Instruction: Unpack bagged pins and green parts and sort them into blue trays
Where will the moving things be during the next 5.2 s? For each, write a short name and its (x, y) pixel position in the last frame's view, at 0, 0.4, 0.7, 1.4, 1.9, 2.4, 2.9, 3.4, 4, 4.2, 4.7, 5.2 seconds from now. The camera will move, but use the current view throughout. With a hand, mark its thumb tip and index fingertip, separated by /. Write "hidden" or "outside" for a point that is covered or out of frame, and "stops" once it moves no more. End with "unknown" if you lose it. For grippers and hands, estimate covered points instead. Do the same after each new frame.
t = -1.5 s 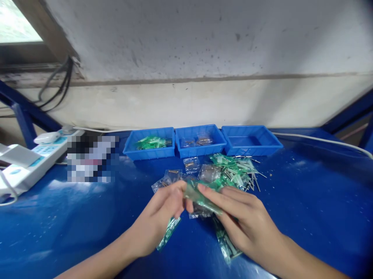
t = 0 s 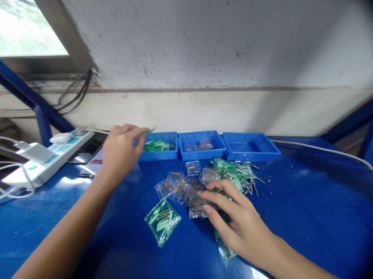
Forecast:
green plastic bag of parts: (147, 133) (155, 143) (155, 143) (155, 143) (155, 143) (155, 143) (155, 143) (155, 143) (155, 143) (155, 143) hidden hidden
green plastic bag of pins and parts: (163, 221) (163, 221) (163, 221) (208, 189) (214, 186) (204, 184) (200, 195) (201, 194) (199, 192) (179, 156) (168, 143) (165, 144)
left hand: (146, 136)/(146, 131) (155, 151)/(152, 149) (168, 185)/(169, 180) (205, 189)/(202, 189) (188, 179)/(196, 183) (192, 193)/(195, 191) (190, 187)/(197, 202) (191, 200)/(211, 196) (192, 183)/(195, 191) (171, 164)/(177, 155) (172, 149)/(170, 147) (181, 183)/(184, 174)
right hand: (210, 207)/(198, 195) (207, 209)/(196, 200) (205, 211)/(195, 202) (209, 202)/(211, 204) (219, 194)/(213, 186) (214, 205)/(204, 196) (213, 202)/(199, 185) (213, 189)/(218, 209) (220, 198)/(204, 191) (216, 199)/(205, 191) (212, 200)/(204, 194) (208, 199)/(202, 194)

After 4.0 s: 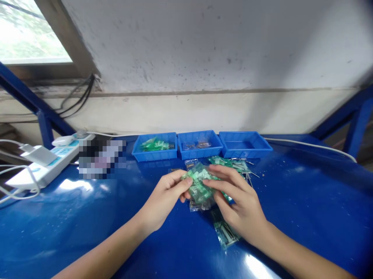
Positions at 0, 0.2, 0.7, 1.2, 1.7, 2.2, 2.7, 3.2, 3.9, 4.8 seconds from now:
green plastic bag of pins and parts: (199, 183) (180, 152) (168, 143) stops
small clear bag of pins: hidden (179, 180) (179, 180) (180, 180) (201, 175) (206, 175) (207, 177) (201, 175) (203, 184) (203, 182)
left hand: (193, 177)/(195, 184) (173, 160)/(178, 151) (172, 148)/(170, 146) (182, 179)/(184, 171) (189, 181)/(200, 187) (196, 180)/(201, 191) (192, 187)/(207, 186) (196, 178)/(199, 186) (198, 185)/(204, 187) (199, 185)/(204, 188)
right hand: (218, 190)/(204, 184) (214, 191)/(204, 184) (211, 192)/(204, 187) (208, 192)/(201, 188) (213, 181)/(205, 181) (220, 185)/(214, 182) (216, 178)/(208, 188) (213, 191)/(201, 183) (214, 188)/(204, 178) (213, 188)/(207, 182)

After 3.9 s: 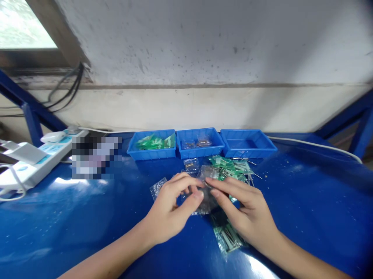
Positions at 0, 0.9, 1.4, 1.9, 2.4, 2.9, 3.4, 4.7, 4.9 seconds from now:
small clear bag of pins: (205, 191) (204, 187) (211, 185) (203, 188) (145, 124) (187, 135) (196, 143) hidden hidden
small clear bag of brass pins: hidden hidden hidden hidden (177, 185) (177, 185) (179, 183) (208, 188) (204, 184)
left hand: (198, 190)/(205, 191) (199, 190)/(204, 192) (198, 193)/(206, 191) (196, 177)/(198, 190) (145, 132)/(146, 132) (179, 138)/(181, 138) (182, 182)/(183, 177) (195, 181)/(200, 191) (195, 186)/(194, 194)
right hand: (215, 193)/(205, 182) (215, 192)/(207, 186) (216, 186)/(206, 188) (219, 195)/(203, 187) (210, 200)/(201, 187) (209, 196)/(201, 187) (212, 191)/(204, 185) (223, 191)/(215, 191) (221, 191)/(210, 190)

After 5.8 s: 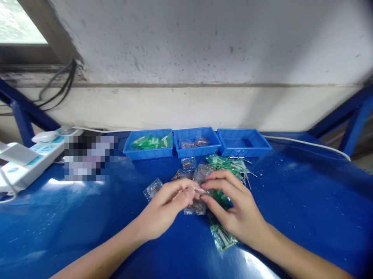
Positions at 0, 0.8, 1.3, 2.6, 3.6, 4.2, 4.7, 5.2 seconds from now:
small clear bag of brass pins: (199, 191) (196, 187) (192, 138) hidden hidden hidden hidden hidden
small clear square bag of pins: (153, 189) (153, 189) (153, 189) (198, 132) (184, 109) (192, 137) hidden hidden
left hand: (194, 190)/(201, 198) (192, 184)/(196, 193) (190, 149)/(188, 140) (181, 143)/(193, 145) (177, 90)/(179, 93) (208, 168)/(206, 162) (205, 148)/(199, 151) (184, 116)/(186, 106)
right hand: (206, 198)/(202, 191) (210, 195)/(197, 184) (215, 190)/(203, 182) (212, 135)/(211, 135) (212, 94)/(186, 77) (304, 46)/(304, 25) (248, 66)/(236, 61) (199, 94)/(199, 105)

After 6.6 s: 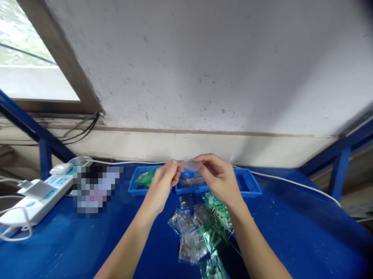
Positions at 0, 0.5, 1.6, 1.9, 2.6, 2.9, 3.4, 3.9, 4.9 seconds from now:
small clear pin packet: (188, 165) (193, 162) (197, 182) (198, 195) hidden hidden hidden hidden hidden
small clear pin packet: hidden hidden hidden hidden (203, 186) (197, 168) (189, 217) (189, 229) (188, 233)
left hand: (176, 161)/(188, 168) (184, 170)/(189, 170) (197, 187)/(195, 179) (207, 219)/(207, 209) (197, 189)/(200, 191) (195, 174)/(192, 173) (180, 217)/(181, 204) (185, 228)/(185, 232) (190, 236)/(185, 241)
right hand: (198, 166)/(194, 163) (196, 160)/(190, 167) (238, 158)/(228, 151) (248, 171)/(236, 161) (221, 170)/(210, 161) (202, 165)/(196, 164) (196, 216)/(198, 211) (194, 225)/(194, 227) (192, 232)/(192, 239)

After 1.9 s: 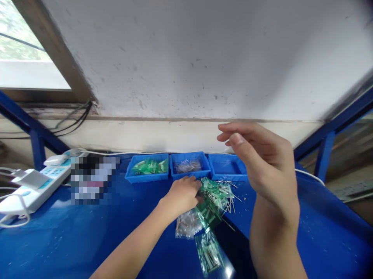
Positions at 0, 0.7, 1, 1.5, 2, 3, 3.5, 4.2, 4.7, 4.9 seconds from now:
small clear pin packet: hidden (197, 168) (190, 150) (185, 198) (185, 210) (184, 212) (184, 212) (187, 210) (184, 212) (188, 210)
left hand: (202, 200)/(202, 192) (191, 172)/(194, 174) (188, 156)/(186, 155) (176, 197)/(177, 187) (181, 209)/(182, 213) (185, 215)/(182, 220) (182, 210)/(182, 217) (180, 214)/(186, 215) (177, 211)/(179, 211) (179, 217)/(186, 220)
right hand: (233, 138)/(223, 132) (211, 144)/(201, 139) (195, 146)/(190, 147) (192, 197)/(193, 193) (190, 205)/(190, 207) (187, 211)/(188, 217) (196, 215)/(185, 213) (193, 210)/(187, 208) (191, 212)/(185, 211) (189, 212)/(185, 220)

